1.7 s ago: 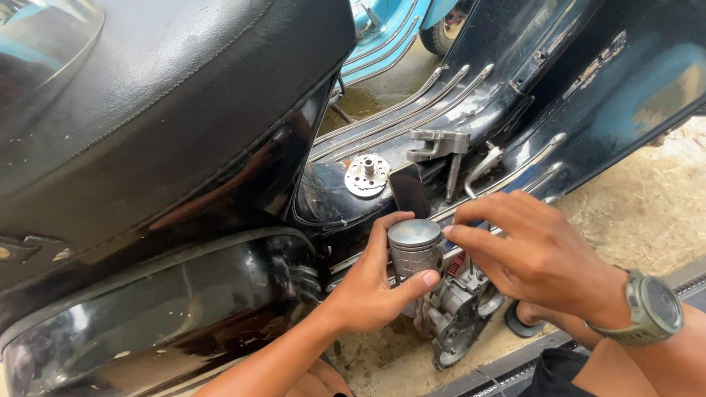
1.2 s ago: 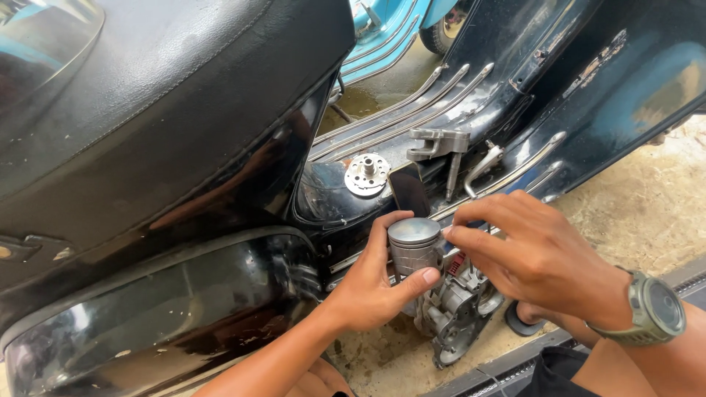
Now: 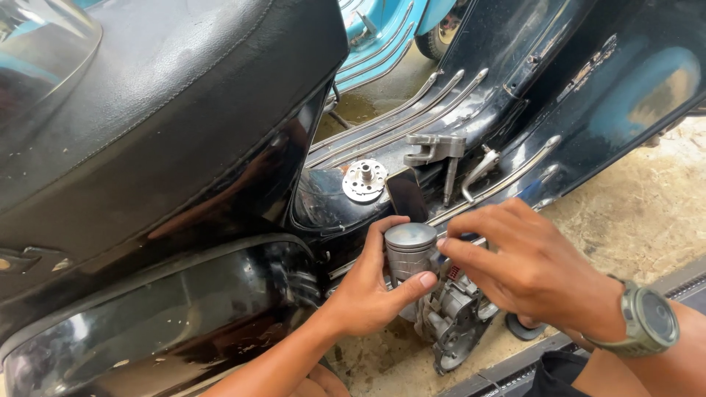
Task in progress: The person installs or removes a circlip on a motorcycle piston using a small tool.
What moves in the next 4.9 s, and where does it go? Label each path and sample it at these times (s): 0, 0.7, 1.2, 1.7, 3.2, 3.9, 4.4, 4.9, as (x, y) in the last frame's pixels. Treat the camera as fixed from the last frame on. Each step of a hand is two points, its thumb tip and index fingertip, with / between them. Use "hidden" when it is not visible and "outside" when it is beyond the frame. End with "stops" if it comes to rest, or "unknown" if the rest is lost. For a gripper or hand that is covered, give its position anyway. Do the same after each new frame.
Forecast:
thin blue-handled blade tool: (469, 237) (469, 238) (472, 236) (473, 235) (478, 227) (482, 226) (485, 229) (485, 231)
left hand: (431, 277)/(409, 223) (433, 278)/(407, 225) (435, 279)/(407, 225) (435, 279)/(413, 222) (404, 253)/(409, 212) (404, 248)/(413, 216) (415, 255)/(411, 204) (406, 247)/(413, 208)
right hand: (455, 260)/(444, 245) (456, 259)/(444, 245) (458, 256)/(448, 242) (457, 256)/(447, 242) (465, 247)/(455, 233) (462, 243)/(453, 231) (468, 246)/(456, 237) (465, 254)/(454, 239)

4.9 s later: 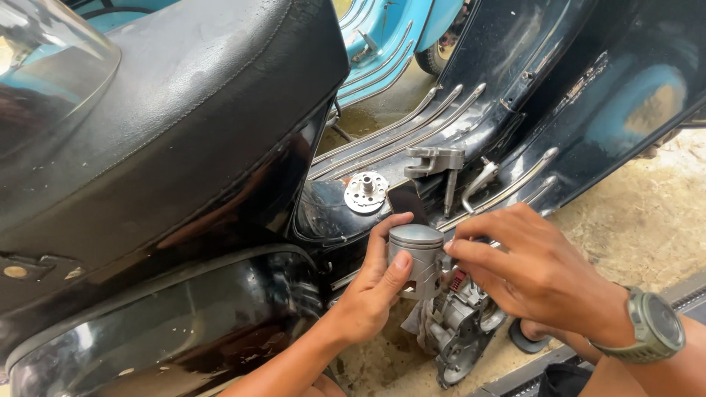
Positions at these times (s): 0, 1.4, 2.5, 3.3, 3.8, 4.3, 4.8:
thin blue-handled blade tool: (481, 240) (483, 228) (487, 229) (489, 229) (506, 236) stops
right hand: (461, 263)/(451, 248) (469, 247)/(457, 237) (471, 249)/(457, 236) (471, 245)/(455, 232) (467, 262)/(451, 242) (465, 262)/(453, 247) (467, 262)/(455, 250)

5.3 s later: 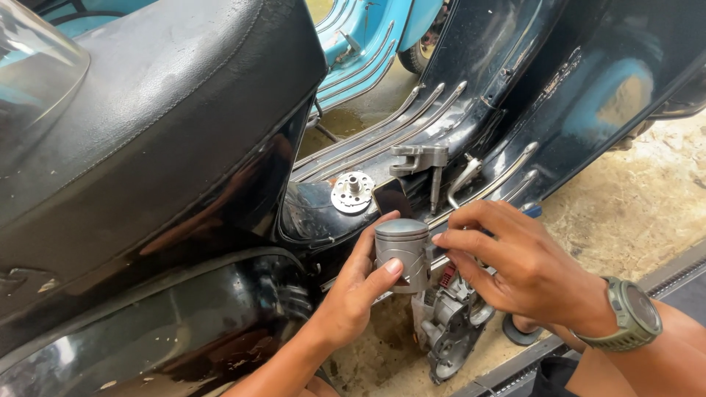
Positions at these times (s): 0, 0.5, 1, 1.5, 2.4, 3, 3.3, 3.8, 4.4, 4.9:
silver metal piston: (403, 255) (401, 253) (402, 254) (400, 254) (400, 252) (400, 252) (401, 253) (402, 254) (400, 255) (390, 279)
thin blue-handled blade tool: (483, 230) (480, 226) (480, 234) (480, 236) (479, 236) (480, 237) (480, 239) (493, 228) (482, 224) (462, 251)
left hand: (398, 261)/(399, 214) (395, 260)/(398, 214) (395, 261)/(398, 214) (395, 261)/(398, 214) (394, 261)/(396, 213) (397, 261)/(397, 213) (395, 259)/(398, 215) (388, 254)/(398, 215) (386, 251)/(398, 217) (376, 270)/(392, 243)
right hand: (452, 251)/(440, 240) (452, 252)/(437, 240) (449, 260)/(434, 247) (448, 258)/(433, 246) (447, 260)/(432, 248) (448, 261)/(432, 249) (448, 262)/(431, 252) (463, 246)/(443, 233) (453, 247)/(436, 237) (439, 276)/(418, 266)

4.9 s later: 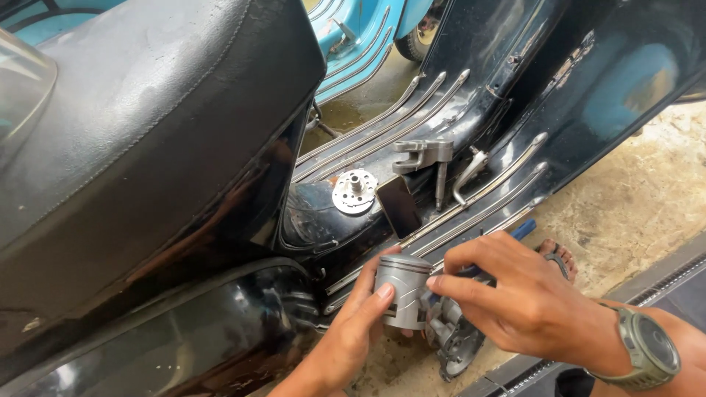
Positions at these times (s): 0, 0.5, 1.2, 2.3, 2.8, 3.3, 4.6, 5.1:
silver metal piston: (403, 291) (400, 298) (380, 305) (389, 282) (398, 279) stops
thin blue-handled blade tool: (481, 265) (480, 282) (464, 293) (480, 261) (489, 253) (479, 263) (476, 235) (469, 244)
left hand: (388, 285)/(402, 251) (383, 288)/(397, 254) (360, 292)/(375, 250) (370, 274)/(386, 234) (391, 289)/(387, 231) (398, 291)/(392, 237) (396, 294)/(390, 237) (391, 294)/(392, 236)
right hand: (457, 292)/(434, 283) (449, 313)/(423, 301) (434, 322)/(417, 314) (446, 281)/(432, 265) (455, 277)/(441, 261) (448, 281)/(438, 272) (457, 271)/(441, 259) (456, 281)/(440, 270)

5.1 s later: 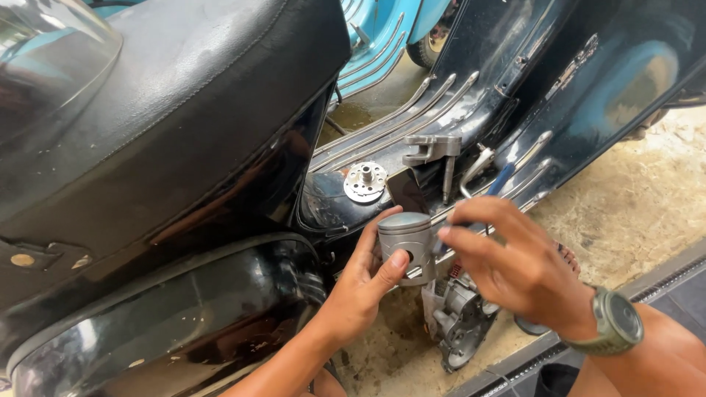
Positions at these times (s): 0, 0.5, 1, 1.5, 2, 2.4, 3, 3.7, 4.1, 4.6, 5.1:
silver metal piston: (406, 249) (403, 252) (402, 256) (398, 258) (377, 271) (368, 273) (358, 276) (364, 271) (374, 266) (377, 266) (366, 271)
thin blue-handled blade tool: (474, 211) (467, 222) (468, 216) (458, 214) (435, 226) (423, 225) (415, 228) (422, 224) (434, 220) (437, 220) (426, 220)
left hand: (401, 254)/(402, 209) (397, 254)/(401, 216) (382, 238)/(400, 216) (377, 243)/(393, 218) (351, 259)/(371, 226) (340, 260)/(361, 228) (327, 265)/(351, 230) (346, 264)/(360, 227) (362, 268)/(367, 224) (350, 256)/(369, 222) (340, 264)/(361, 225)
right hand: (461, 246)/(447, 233) (446, 265)/(434, 257) (443, 260)/(434, 247) (442, 260)/(428, 243) (427, 263)/(410, 252) (415, 261)/(400, 254) (408, 268)/(392, 253) (414, 269)/(396, 258) (423, 265)/(405, 251) (425, 269)/(411, 254) (416, 262)/(401, 254)

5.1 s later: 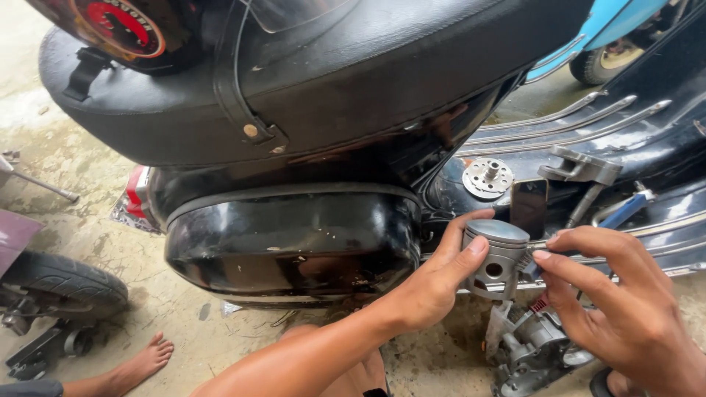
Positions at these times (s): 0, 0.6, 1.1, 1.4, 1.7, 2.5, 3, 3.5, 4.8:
silver metal piston: (493, 258) (488, 259) (491, 257) (494, 257) (509, 258) (551, 262) stops
thin blue-handled blade tool: (586, 233) (575, 235) (584, 228) (591, 230) (599, 246) (639, 272) (648, 258) (651, 263) (656, 269)
left hand: (481, 239)/(495, 214) (483, 254)/(488, 211) (497, 273)/(491, 211) (500, 272)/(494, 211) (514, 268)/(509, 215) (559, 273)/(546, 217) (559, 276)/(550, 223) (562, 270)/(550, 220) (564, 265)/(552, 218)
right hand: (551, 270)/(540, 256) (545, 269)/(535, 251) (549, 267)/(541, 247) (548, 271)/(543, 250) (562, 282)/(552, 261) (611, 288)/(602, 268) (610, 282)/(611, 262) (622, 272)/(617, 257) (626, 282)/(614, 262)

